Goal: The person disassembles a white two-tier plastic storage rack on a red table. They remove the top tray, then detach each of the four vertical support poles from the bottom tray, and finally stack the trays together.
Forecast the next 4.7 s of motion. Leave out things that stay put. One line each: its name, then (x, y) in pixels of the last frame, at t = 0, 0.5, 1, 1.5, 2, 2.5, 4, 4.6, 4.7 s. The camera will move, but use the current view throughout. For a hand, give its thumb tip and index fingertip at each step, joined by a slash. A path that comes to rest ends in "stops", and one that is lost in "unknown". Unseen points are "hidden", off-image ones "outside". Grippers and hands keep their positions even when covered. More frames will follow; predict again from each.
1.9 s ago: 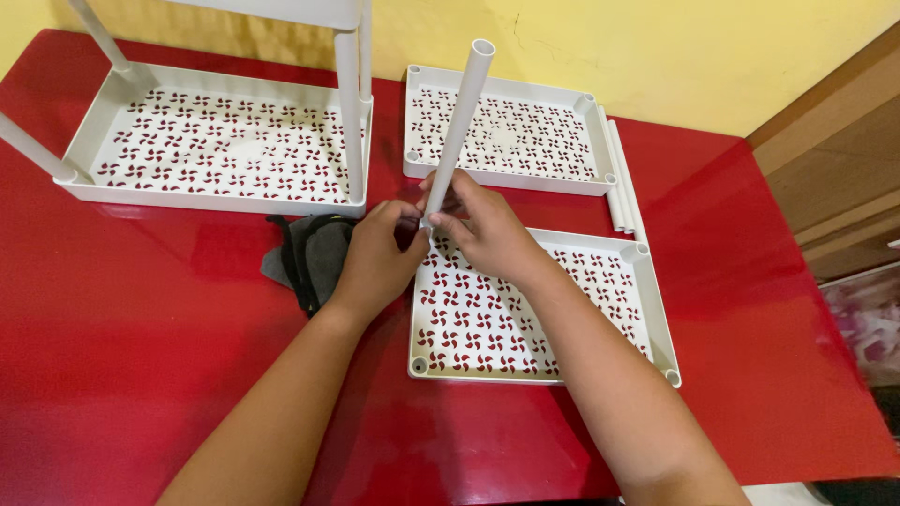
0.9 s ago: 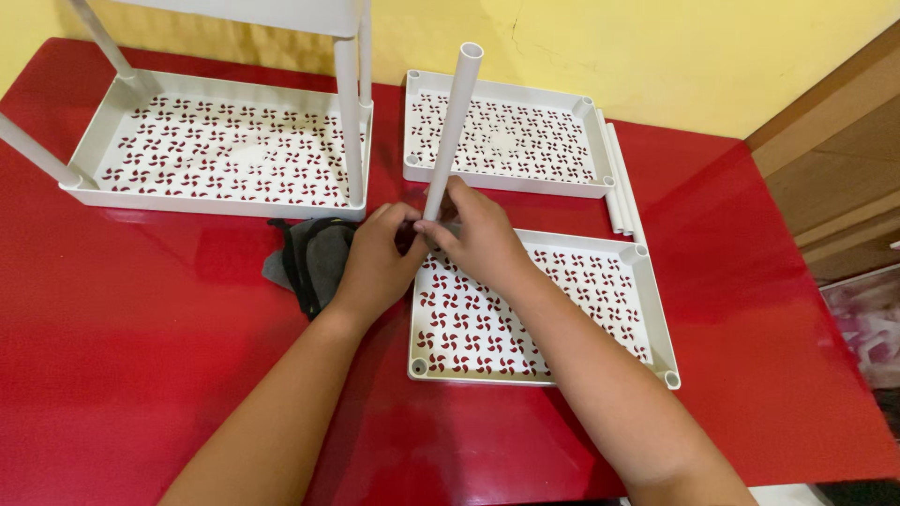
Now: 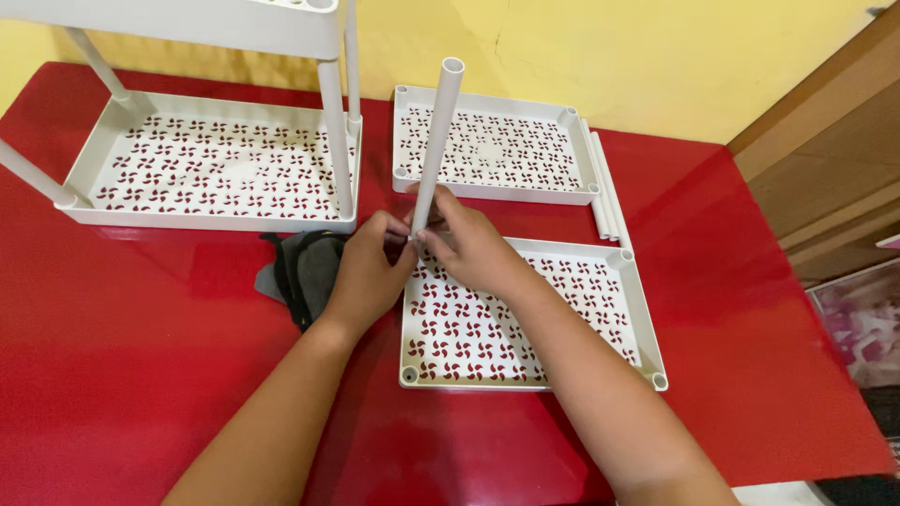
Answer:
white support pole: (436, 146) (438, 146) (454, 115) (689, 106) (700, 179) (726, 184) (716, 166) (740, 149) (740, 149)
left hand: (418, 244)/(406, 237) (419, 243)/(407, 236) (417, 249)/(412, 233) (414, 245)/(411, 227) (409, 245)/(404, 226) (407, 247)/(404, 227) (406, 251)/(405, 229) (391, 245)/(389, 220) (391, 243)/(388, 221)
right hand: (421, 237)/(414, 191) (417, 238)/(418, 212) (426, 228)/(426, 198) (589, 233)/(596, 207) (647, 242)/(650, 233) (639, 260)/(642, 233) (621, 250)/(633, 219) (607, 247)/(604, 217) (608, 245)/(605, 219)

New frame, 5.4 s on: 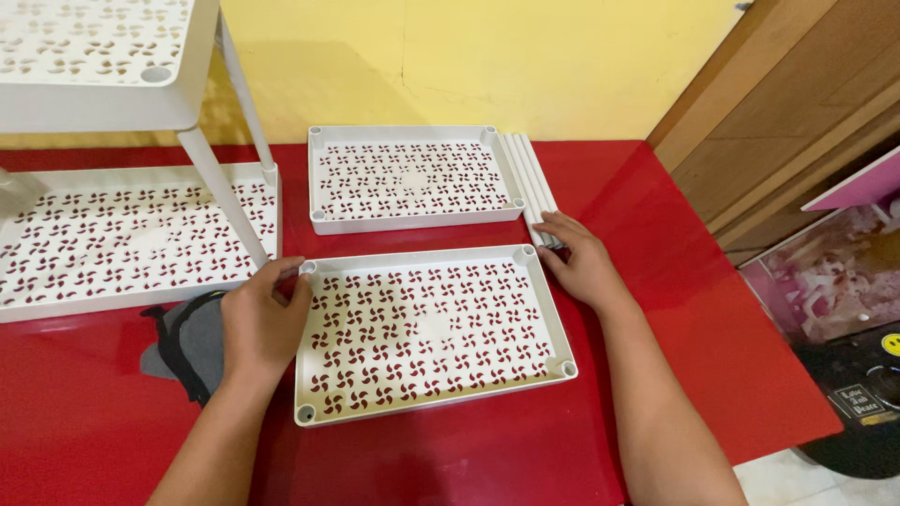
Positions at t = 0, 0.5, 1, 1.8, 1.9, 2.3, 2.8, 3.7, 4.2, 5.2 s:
white perforated tray: (433, 330) (432, 330) (434, 330) (431, 313) (431, 307) (430, 269) (433, 230) (431, 158) (417, 154) (414, 160)
left hand: (306, 279)/(298, 263) (305, 279)/(299, 261) (312, 284)/(301, 260) (309, 327)/(304, 333) (306, 315)/(293, 323) (307, 271)/(284, 282) (340, 277)/(311, 234) (366, 221)/(309, 172) (355, 199)/(297, 165) (320, 195)/(317, 173)
right hand: (541, 251)/(537, 225) (538, 244)/(533, 231) (531, 285)/(528, 258) (538, 300)/(538, 280) (543, 294)/(540, 273) (539, 255)/(538, 232) (544, 242)/(549, 204) (515, 212)/(547, 153) (513, 194)/(515, 162) (522, 194)/(514, 175)

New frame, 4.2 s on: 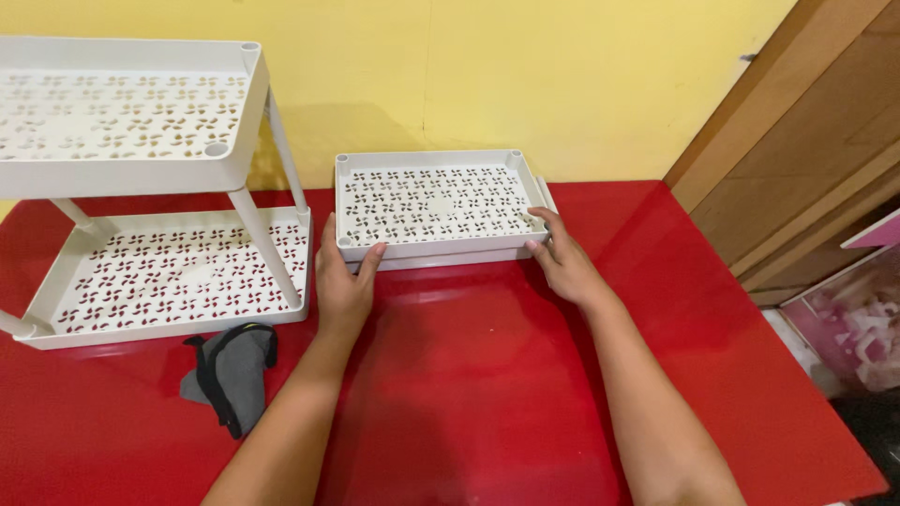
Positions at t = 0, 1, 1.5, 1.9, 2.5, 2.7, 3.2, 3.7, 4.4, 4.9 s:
white support pole: (522, 221) (522, 221) (522, 221) (522, 221) (522, 221) (522, 221) (522, 221) (522, 221) (522, 221) (550, 195)
white perforated tray: (439, 204) (436, 210) (440, 211) (437, 210) (434, 206) (415, 197) stops
white two-tier rack: (148, 191) (148, 191) (148, 191) (148, 191) (148, 191) (148, 191) (148, 191) (102, 193) (166, 218) (183, 241)
grey and black cloth: (232, 374) (232, 374) (232, 374) (232, 374) (232, 374) (232, 374) (221, 345) (68, 377) (123, 410) (123, 410)
left hand: (381, 246)/(330, 216) (349, 244)/(347, 223) (371, 266)/(349, 226) (371, 265)/(343, 223) (367, 264)/(354, 222) (370, 252)/(371, 223) (270, 367)/(257, 332) (82, 372)/(37, 347) (60, 328)/(30, 334) (70, 352)/(64, 357)
right hand: (530, 240)/(533, 209) (540, 240)/(532, 221) (532, 257)/(539, 227) (529, 254)/(537, 217) (518, 259)/(516, 224) (497, 263)/(487, 237) (341, 333)/(325, 285) (251, 307)/(257, 300) (415, 269)/(414, 227) (546, 258)/(564, 223)

